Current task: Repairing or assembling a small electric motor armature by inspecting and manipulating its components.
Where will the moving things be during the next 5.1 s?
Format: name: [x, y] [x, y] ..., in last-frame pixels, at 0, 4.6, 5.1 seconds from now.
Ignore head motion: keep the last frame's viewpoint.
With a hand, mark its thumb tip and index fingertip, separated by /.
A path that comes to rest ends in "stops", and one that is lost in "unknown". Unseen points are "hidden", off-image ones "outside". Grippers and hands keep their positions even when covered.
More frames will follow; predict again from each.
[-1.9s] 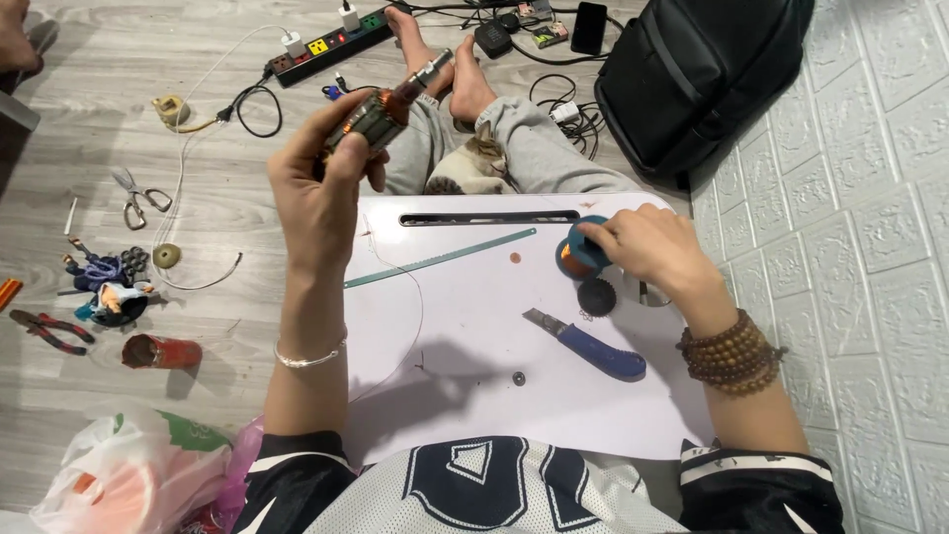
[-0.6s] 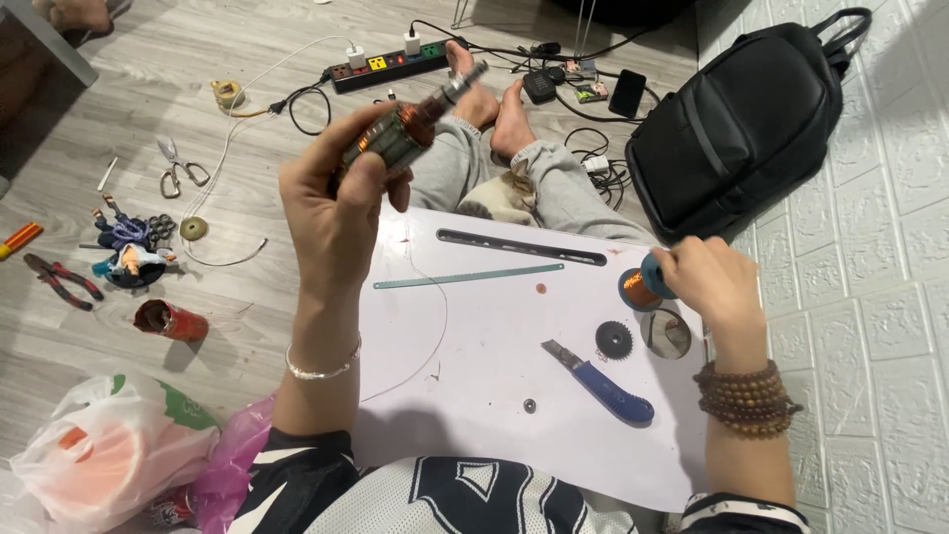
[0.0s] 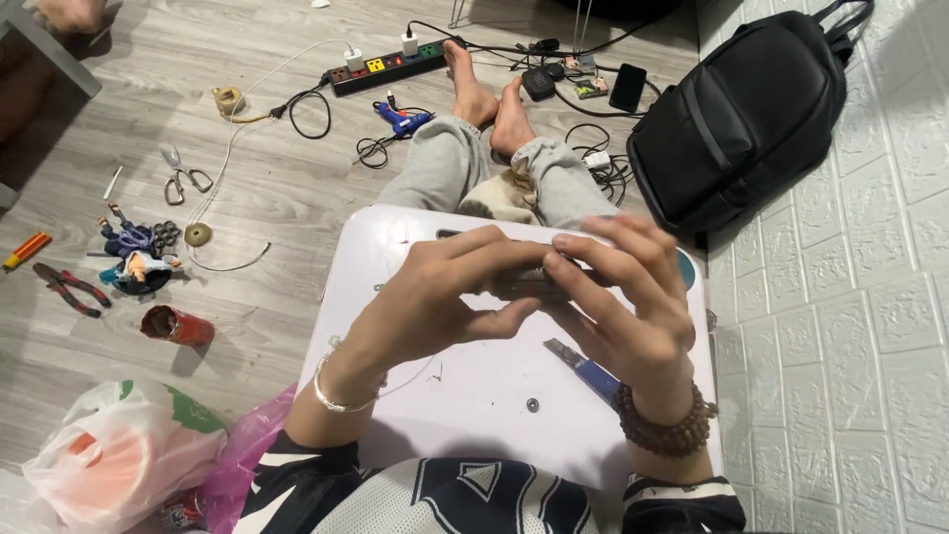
right hand: [526, 271]/[537, 261] [681, 458]/[690, 456] [685, 433]/[690, 444]

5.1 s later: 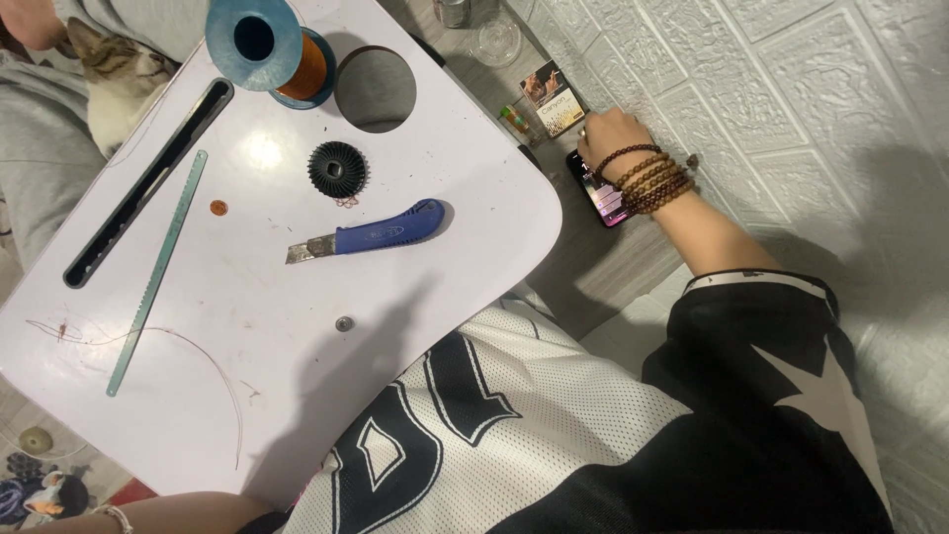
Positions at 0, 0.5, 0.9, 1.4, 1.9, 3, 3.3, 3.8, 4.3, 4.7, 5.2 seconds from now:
copper-wound motor armature: hidden hidden outside [139, 360] [205, 295] [220, 291] [233, 290] [268, 261] [210, 239] [177, 289] [202, 300]
right hand: [586, 138]/[599, 141] [577, 117]/[581, 114] [567, 119]/[581, 111] outside outside [195, 53]/[186, 52] [195, 53]/[176, 43] [184, 69]/[169, 62] [173, 72]/[160, 74] [190, 49]/[187, 53] [147, 80]/[153, 88]

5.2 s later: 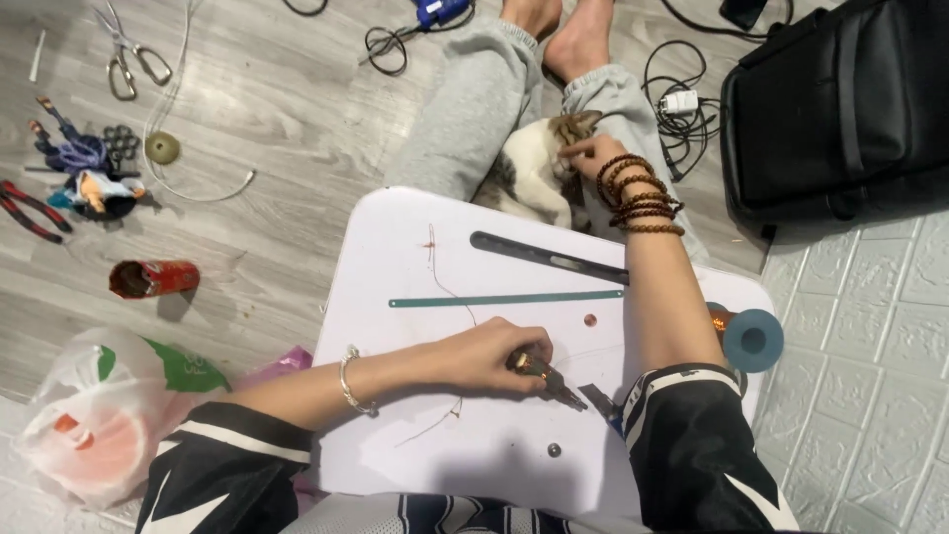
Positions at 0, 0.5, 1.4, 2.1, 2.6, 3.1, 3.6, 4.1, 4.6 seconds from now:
right hand: [578, 164]/[563, 159] [577, 133]/[573, 128] [586, 130]/[598, 157] [593, 168]/[588, 152] [599, 152]/[602, 161] [602, 138]/[602, 137] [595, 138]/[582, 133] [583, 167]/[575, 159] [569, 164]/[570, 163]

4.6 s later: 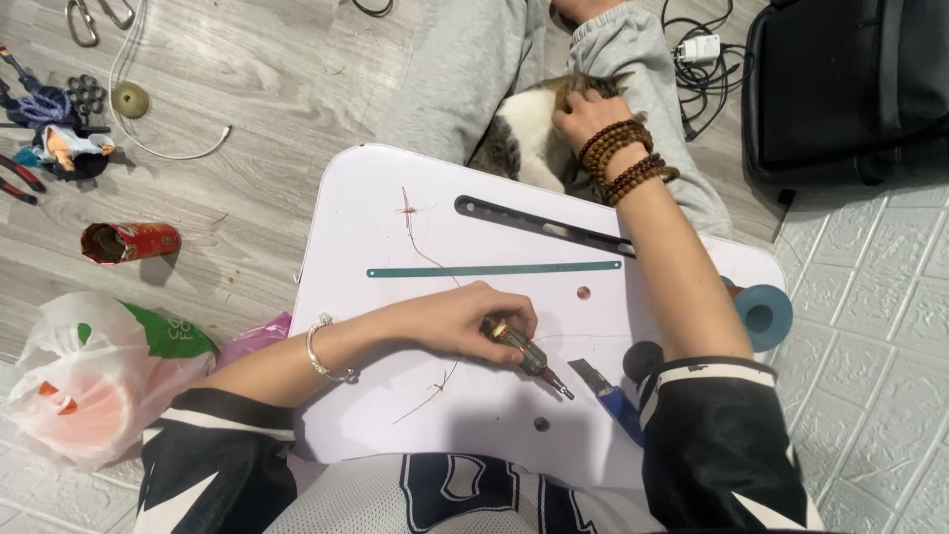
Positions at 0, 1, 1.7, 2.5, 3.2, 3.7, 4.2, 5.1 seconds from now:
copper-wound motor armature: [529, 356] [528, 358] [528, 359] [525, 360] [527, 333] [526, 334] [525, 314] [536, 234]
left hand: [516, 363]/[524, 347] [516, 364]/[526, 345] [516, 365]/[524, 347] [512, 367]/[523, 346] [515, 342]/[522, 324] [514, 342]/[520, 327] [514, 323]/[519, 306] [525, 246]/[528, 222]
right hand: [568, 123]/[569, 122] [567, 109]/[564, 106] [554, 100]/[555, 87] [557, 108]/[550, 86] [556, 74]/[562, 38] [558, 87]/[562, 50] [552, 88]/[554, 56] [552, 92]/[555, 56]

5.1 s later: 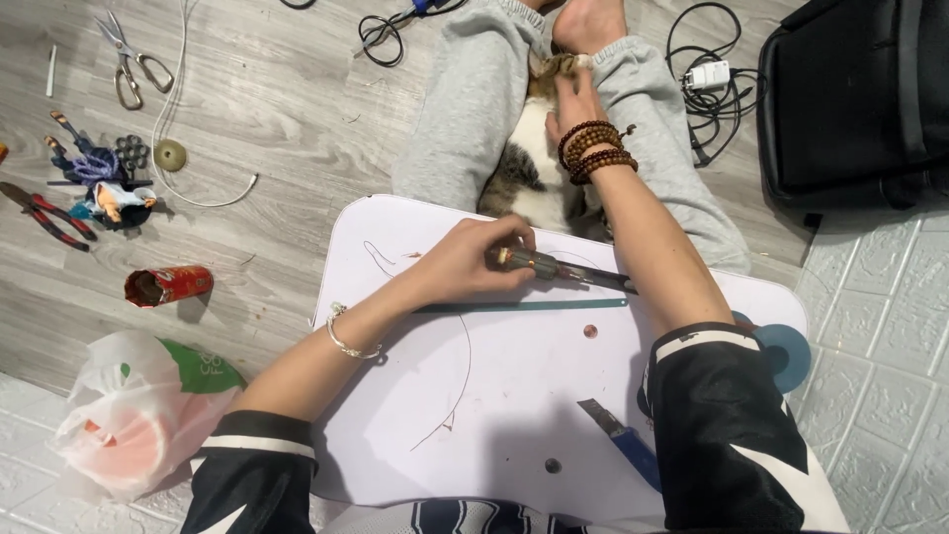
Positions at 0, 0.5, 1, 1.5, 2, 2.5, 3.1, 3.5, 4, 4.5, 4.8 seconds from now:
right hand: [559, 116]/[560, 81] [558, 121]/[563, 72] [556, 125]/[549, 101] [563, 119]/[556, 99] [557, 121]/[551, 111] [556, 121]/[552, 95] [562, 121]/[562, 73] [563, 124]/[551, 102] [565, 124]/[573, 69] [566, 117]/[578, 90] [560, 131]/[567, 113]

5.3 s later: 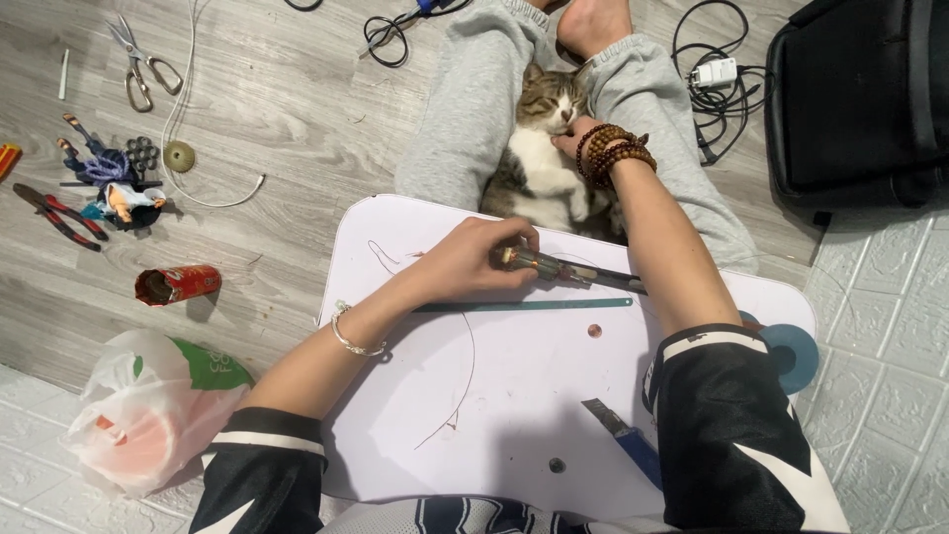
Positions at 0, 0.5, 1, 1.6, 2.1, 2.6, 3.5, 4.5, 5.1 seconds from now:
right hand: [560, 139]/[576, 145] [589, 108]/[592, 117] [595, 111]/[599, 116] [579, 122]/[595, 126] [571, 120]/[587, 127] [588, 103]/[602, 116] [568, 117]/[597, 125] [575, 114]/[598, 122] [580, 112]/[592, 117]

